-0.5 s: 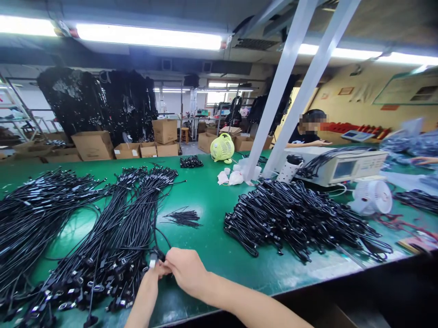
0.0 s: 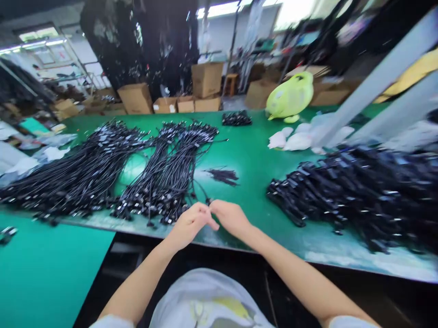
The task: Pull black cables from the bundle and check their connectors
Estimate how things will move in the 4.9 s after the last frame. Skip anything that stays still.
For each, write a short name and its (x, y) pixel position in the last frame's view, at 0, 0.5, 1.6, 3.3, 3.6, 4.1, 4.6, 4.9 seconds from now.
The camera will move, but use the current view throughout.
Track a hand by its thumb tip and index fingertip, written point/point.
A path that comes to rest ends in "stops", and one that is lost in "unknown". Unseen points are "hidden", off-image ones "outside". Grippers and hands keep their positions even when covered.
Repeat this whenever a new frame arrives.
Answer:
black cable: (208, 206) (202, 208) (193, 201) (244, 201) (254, 216) stops
black cable: hidden hidden hidden (161, 188) (139, 174) (150, 207) (155, 204) (129, 183)
left hand: (209, 212)/(214, 228) (212, 218)/(216, 208) (189, 194)/(193, 198) (164, 189)/(167, 190) (148, 179)/(152, 183) (128, 236)/(137, 245) (133, 242)/(140, 250) (85, 223)/(93, 233)
right hand: (211, 208)/(208, 216) (208, 208)/(209, 217) (198, 209)/(196, 203) (252, 213)/(247, 195) (211, 199)/(207, 191) (160, 180)/(163, 183) (159, 175)/(163, 179) (158, 159)/(161, 159)

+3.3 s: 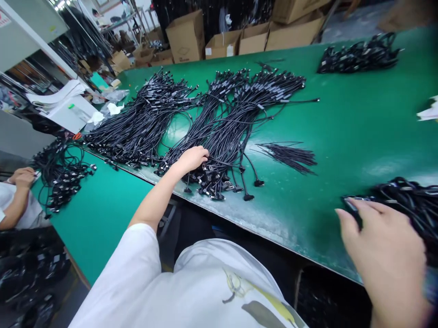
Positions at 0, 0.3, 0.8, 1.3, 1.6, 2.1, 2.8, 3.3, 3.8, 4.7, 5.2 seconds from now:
black cable: (355, 210) (372, 229) stops
black cable: (204, 157) (184, 139) (191, 176) (196, 173) (172, 147) (158, 87) (233, 178) (220, 139) (244, 182) (231, 192) (242, 202)
left hand: (207, 158)/(210, 160) (193, 146)/(197, 151) (169, 200)/(177, 210) (173, 206)/(178, 213) (134, 180)/(140, 189) (102, 185)/(118, 194) (223, 197)/(233, 194) (167, 147)/(182, 147) (230, 191)/(229, 200) (238, 206)/(242, 204) (254, 218)/(255, 220)
right hand: (338, 218)/(337, 191) (271, 183)/(265, 172) (204, 147)/(207, 151) (204, 142)/(207, 147) (204, 121)/(208, 121) outside (244, 175)/(252, 178) (306, 159)/(295, 152) (242, 180)/(248, 170) (235, 176)/(236, 181) (225, 206)/(229, 188)

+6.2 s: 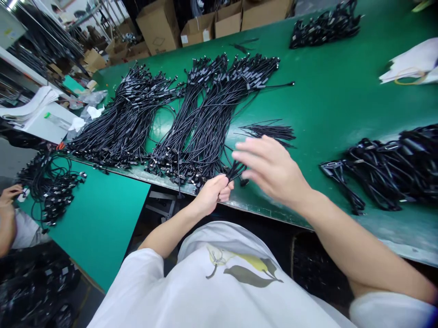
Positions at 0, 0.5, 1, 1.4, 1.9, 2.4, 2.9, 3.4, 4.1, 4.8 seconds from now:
black cable: (231, 175) (244, 188) (231, 171) (224, 170) (224, 173) (241, 162) (235, 164) (235, 163) (233, 166) (232, 157)
black twist tie: hidden hidden hidden hidden (253, 128) (244, 167) (232, 169) hidden hidden hidden
left hand: (233, 175)/(231, 187) (244, 193)/(239, 201) (232, 176)/(231, 186) (225, 172)/(225, 183) (224, 177)/(224, 188) (239, 168)/(241, 162) (231, 168)/(239, 165) (224, 173)/(238, 163) (231, 172)/(232, 154) (224, 158)/(242, 175)
right hand: (237, 171)/(229, 162) (250, 191)/(254, 197) (260, 132)/(260, 134) (265, 133)/(264, 134) (256, 132)/(256, 134) (240, 162)/(240, 163) (237, 168)/(235, 171) (230, 180)/(225, 179) (240, 167)/(241, 170) (236, 160)/(236, 168)

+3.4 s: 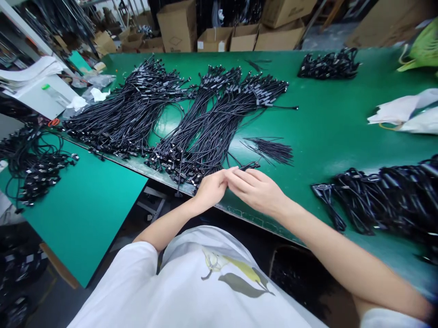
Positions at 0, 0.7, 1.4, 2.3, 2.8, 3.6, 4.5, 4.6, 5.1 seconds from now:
black cable: (240, 170) (236, 174) (239, 164) (226, 172) (227, 171) (241, 185) (336, 208) (333, 207) hidden
left hand: (228, 179)/(243, 171) (234, 179)/(237, 161) (233, 163)/(245, 183) (230, 167)/(236, 161) (223, 159)/(227, 151) (239, 160)/(243, 180) (243, 188)/(248, 185) (237, 185)/(243, 182) (204, 166)/(205, 161)
right hand: (234, 186)/(228, 184) (244, 175)/(243, 178) (245, 167)/(242, 175) (234, 177)/(236, 190) (229, 189)/(231, 186) (246, 191)/(242, 190) (353, 224)/(358, 221) (344, 216)/(361, 205) (282, 183)/(281, 174)

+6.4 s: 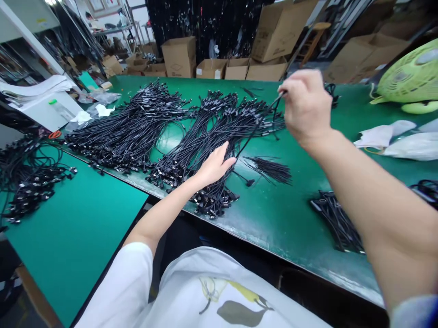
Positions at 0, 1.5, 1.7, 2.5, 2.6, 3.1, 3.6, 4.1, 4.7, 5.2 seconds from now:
black cable: (255, 129) (301, 144) (288, 148) (280, 201) (269, 189) (257, 168) (238, 152) (233, 162) (246, 183) (240, 197)
left hand: (234, 160)/(233, 144) (230, 156)/(227, 166) (221, 156)/(220, 161) (264, 209)/(270, 218) (248, 199)/(252, 211) (228, 169)/(241, 176) (188, 151)/(204, 146) (202, 161)/(212, 156) (233, 184)/(234, 205) (243, 200)/(240, 208)

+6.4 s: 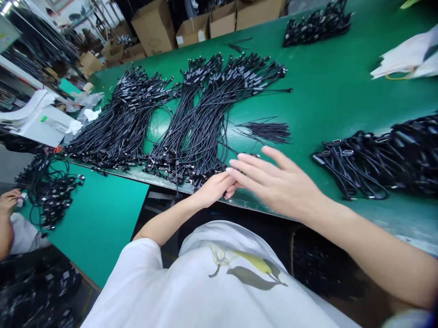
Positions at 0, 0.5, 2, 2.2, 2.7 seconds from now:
black cable: (231, 178) (242, 193) (208, 165) (211, 162) (207, 165)
black twist tie: hidden hidden hidden (232, 123) (239, 135)
left hand: (239, 175)/(234, 185) (245, 190)/(243, 201) (206, 167)/(211, 177) (208, 165)/(213, 176) (203, 166)/(215, 162)
right hand: (250, 178)/(233, 172) (252, 190)/(254, 195) (235, 124)/(236, 124) (234, 123)/(239, 123) (241, 137)/(244, 140)

